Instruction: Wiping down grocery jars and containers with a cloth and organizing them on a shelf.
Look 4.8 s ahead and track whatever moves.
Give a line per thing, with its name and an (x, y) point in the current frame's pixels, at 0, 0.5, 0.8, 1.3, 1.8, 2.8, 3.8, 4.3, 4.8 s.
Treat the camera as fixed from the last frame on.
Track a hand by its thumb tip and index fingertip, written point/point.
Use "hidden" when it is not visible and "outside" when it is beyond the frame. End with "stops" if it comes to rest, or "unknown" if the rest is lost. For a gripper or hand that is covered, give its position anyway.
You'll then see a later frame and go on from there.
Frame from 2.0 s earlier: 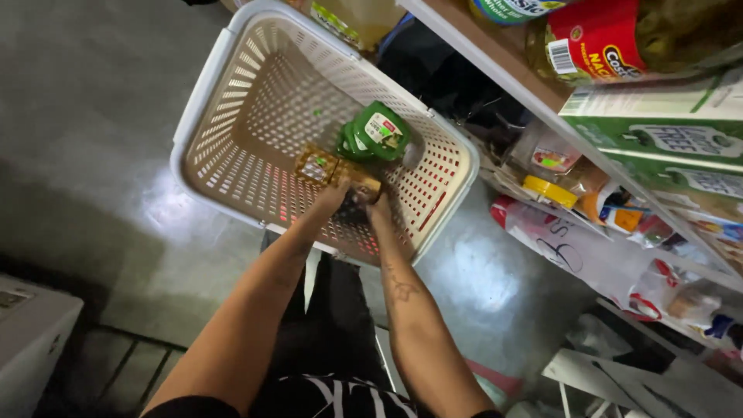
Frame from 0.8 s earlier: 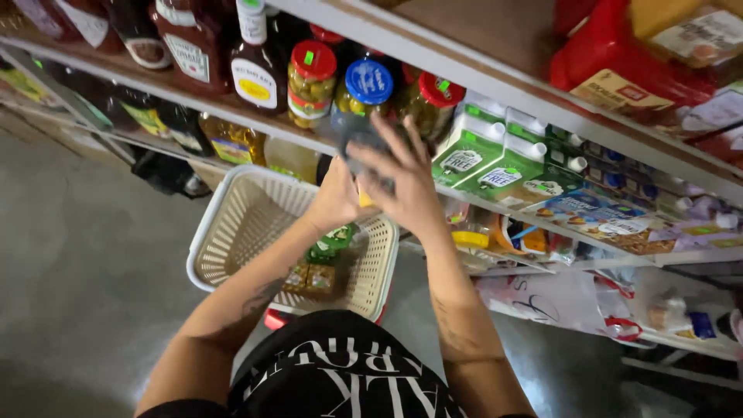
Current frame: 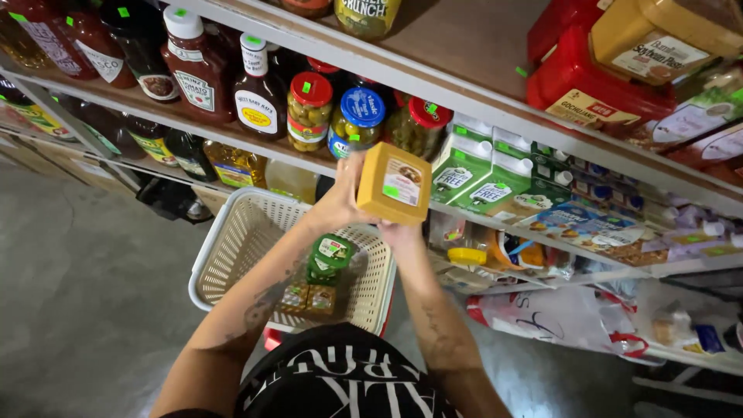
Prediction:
yellow doenjang paste tub: (394, 186) (382, 189) (350, 169) (381, 165) (359, 187) (352, 206) (391, 174) (377, 170) (369, 142)
gray cloth: (398, 171) (419, 186) (363, 198) (343, 186) (398, 145) (369, 168) (373, 234) (438, 138) (364, 177)
left hand: (383, 222)/(373, 150) (388, 225)/(345, 146) (318, 155)/(370, 155) (312, 153)/(360, 153) (318, 144)/(373, 154) (333, 166)/(373, 168) (397, 194)/(363, 141) (365, 161)/(360, 147) (359, 169)/(354, 145)
right hand: (414, 186)/(393, 171) (414, 186)/(407, 167) (350, 218)/(358, 195) (313, 224)/(320, 190) (413, 168)/(407, 134) (376, 156)/(393, 125) (418, 188)/(398, 171) (443, 163)/(435, 147) (390, 190)/(379, 171)

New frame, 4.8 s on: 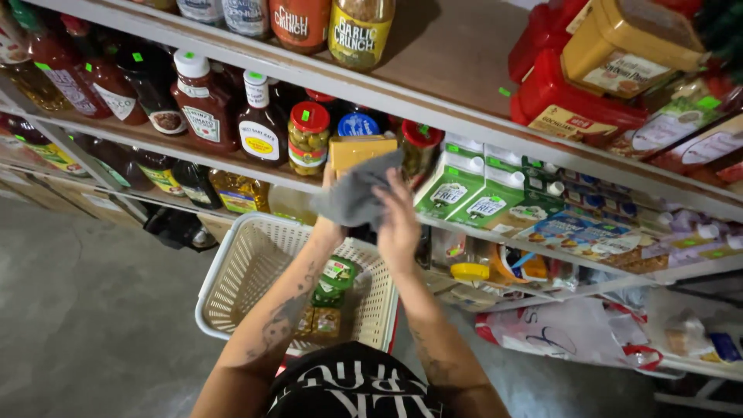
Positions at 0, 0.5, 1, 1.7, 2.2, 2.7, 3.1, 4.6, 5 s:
yellow doenjang paste tub: (361, 160) (365, 204) (343, 181) (365, 181) (448, 50) (413, 40) (414, 29) hidden hidden
gray cloth: (358, 194) (384, 190) (366, 164) (403, 187) (445, 164) (435, 134) (427, 130) (476, 115) (328, 282)
left hand: (353, 187)/(347, 164) (374, 229)/(347, 177) (376, 205)/(340, 169) (354, 178)/(352, 161) (423, 101)/(395, 33) (396, 77)/(380, 69) (395, 74)/(376, 49) (421, 117)/(422, 109) (309, 245)/(309, 242)
right hand: (384, 205)/(372, 187) (372, 169)/(357, 145) (382, 159)/(380, 145) (407, 188)/(413, 160) (426, 120)/(452, 71) (409, 88)/(413, 57) (409, 76)/(412, 67) (382, 173)/(381, 152) (333, 271)/(333, 255)

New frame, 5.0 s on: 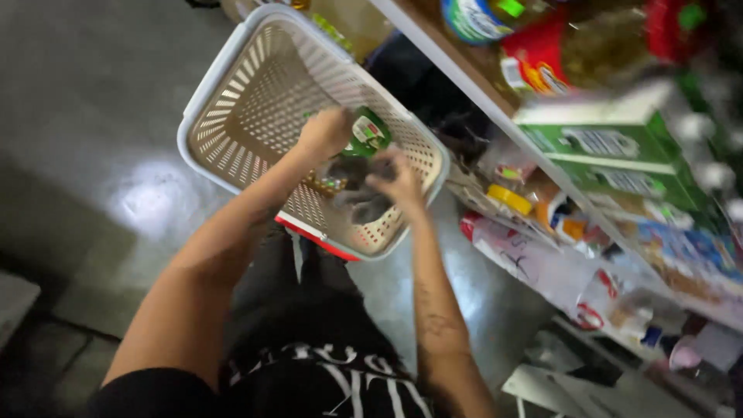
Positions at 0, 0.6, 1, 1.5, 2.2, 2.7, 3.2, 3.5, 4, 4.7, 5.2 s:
yellow doenjang paste tub: hidden hidden hidden (345, 195) (540, 196) (545, 109) (613, 124) (557, 132) (619, 148) outside (609, 121)
gray cloth: (360, 188) (338, 183) (339, 188) (361, 223) (660, 199) (578, 164) (546, 153) (530, 137) (541, 133) (548, 145) (549, 151)
left hand: (350, 126)/(350, 121) (328, 165)/(309, 170) (332, 185)/(319, 176) (322, 217)/(338, 151) (452, 214)/(483, 91) (489, 82)/(456, 35) (485, 37)/(482, 15) (476, 32)/(504, 35) (584, 90)/outside (589, 82)/outside (519, 57)/(509, 18)
right hand: (371, 178)/(379, 157) (321, 179)/(326, 172) (323, 184)/(328, 177) (377, 196)/(372, 191) (700, 255)/(653, 174) (479, 208)/(621, 165) (534, 163)/(548, 126) (549, 138)/(518, 94) (562, 132)/(538, 96) (547, 144)/(550, 113) (562, 140)/(549, 101)

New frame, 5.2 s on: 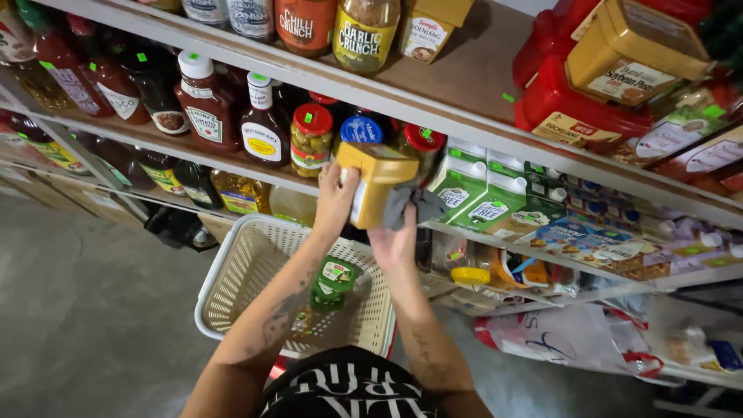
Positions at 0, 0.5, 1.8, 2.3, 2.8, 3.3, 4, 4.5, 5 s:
yellow doenjang paste tub: (374, 183) (353, 164) (364, 164) (354, 195) (365, 171) (357, 152) (363, 169) (363, 176) (398, 161)
gray cloth: (409, 204) (396, 166) (400, 210) (380, 174) (403, 192) (372, 191) (421, 181) (395, 165) (420, 232)
left hand: (356, 173)/(351, 159) (380, 191)/(339, 158) (375, 191)/(348, 150) (371, 230)/(357, 165) (354, 175)/(356, 150) (349, 161)/(364, 146) (348, 159)/(360, 147) (384, 205)/(354, 158) (393, 207)/(368, 124)
right hand: (410, 197)/(393, 182) (367, 189)/(384, 166) (397, 201)/(413, 173) (410, 177)/(386, 159) (395, 203)/(398, 186) (347, 213)/(369, 181) (412, 184)/(441, 166) (379, 172)/(382, 151) (394, 199)/(427, 144)

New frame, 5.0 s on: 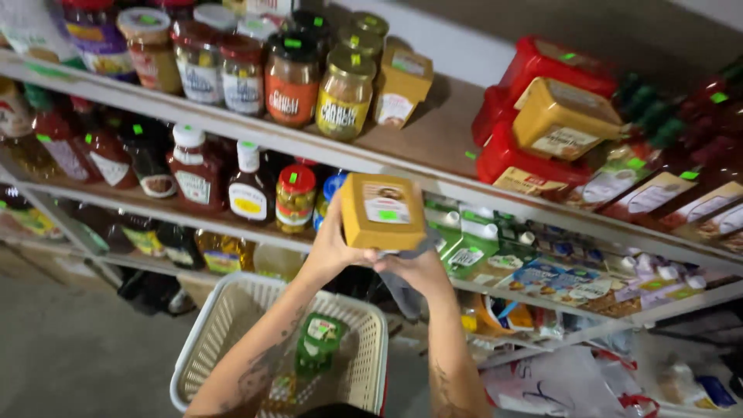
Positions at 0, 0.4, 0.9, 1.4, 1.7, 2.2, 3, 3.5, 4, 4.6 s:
yellow doenjang paste tub: (383, 214) (408, 99) (389, 112) (390, 109) (394, 106) (395, 108) (394, 124) hidden hidden hidden
yellow doenjang paste tub: (282, 391) hidden hidden hidden hidden hidden hidden hidden (288, 353) (302, 329)
gray cloth: (406, 279) (416, 164) (412, 173) (411, 174) (412, 173) (413, 174) (419, 181) (339, 274) (301, 355) (322, 343)
left hand: (381, 256)/(354, 182) (386, 136)/(372, 99) (376, 136)/(358, 126) (373, 135)/(356, 133) (369, 132)/(356, 136) (364, 133)/(355, 135) (372, 151)/(357, 123) (306, 273)/(305, 267) (290, 350)/(285, 350) (280, 348)/(273, 338)
right hand: (381, 249)/(408, 198) (395, 143)/(410, 118) (388, 150)/(397, 123) (389, 147)/(396, 129) (390, 144)/(396, 133) (391, 144)/(397, 131) (400, 159)/(419, 151) (332, 272)/(335, 272) (294, 352)/(294, 352) (314, 333)/(308, 332)

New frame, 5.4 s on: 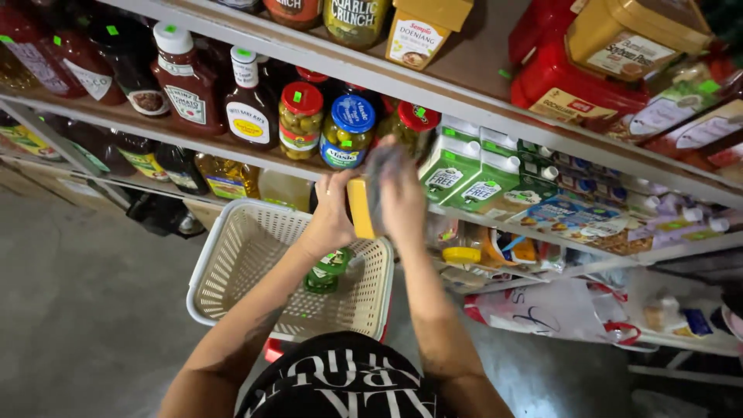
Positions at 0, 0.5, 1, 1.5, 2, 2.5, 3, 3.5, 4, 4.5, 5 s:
yellow doenjang paste tub: (363, 207) (376, 204) (350, 163) (356, 170) (367, 180) (347, 173) (341, 157) (351, 173) (344, 171) (344, 171) (354, 180)
gray cloth: (385, 174) (391, 175) (377, 169) (393, 169) (395, 141) (383, 197) (369, 182) (375, 202) (379, 191) (369, 206) (379, 207)
left hand: (364, 215)/(353, 171) (377, 213)/(363, 167) (377, 192)/(331, 150) (373, 191)/(327, 149) (370, 204)/(343, 149) (347, 193)/(351, 164) (350, 173)/(332, 151) (323, 166)/(337, 165) (332, 165)/(335, 147) (315, 159)/(330, 145) (335, 168)/(339, 151)
right hand: (388, 164)/(398, 135) (391, 154)/(389, 138) (379, 183)/(380, 155) (387, 174)/(395, 147) (413, 149)/(394, 134) (396, 163)/(376, 152) (363, 187)/(388, 158) (394, 178)/(383, 163) (396, 175)/(399, 154) (390, 173)/(373, 163) (397, 172)/(381, 162)

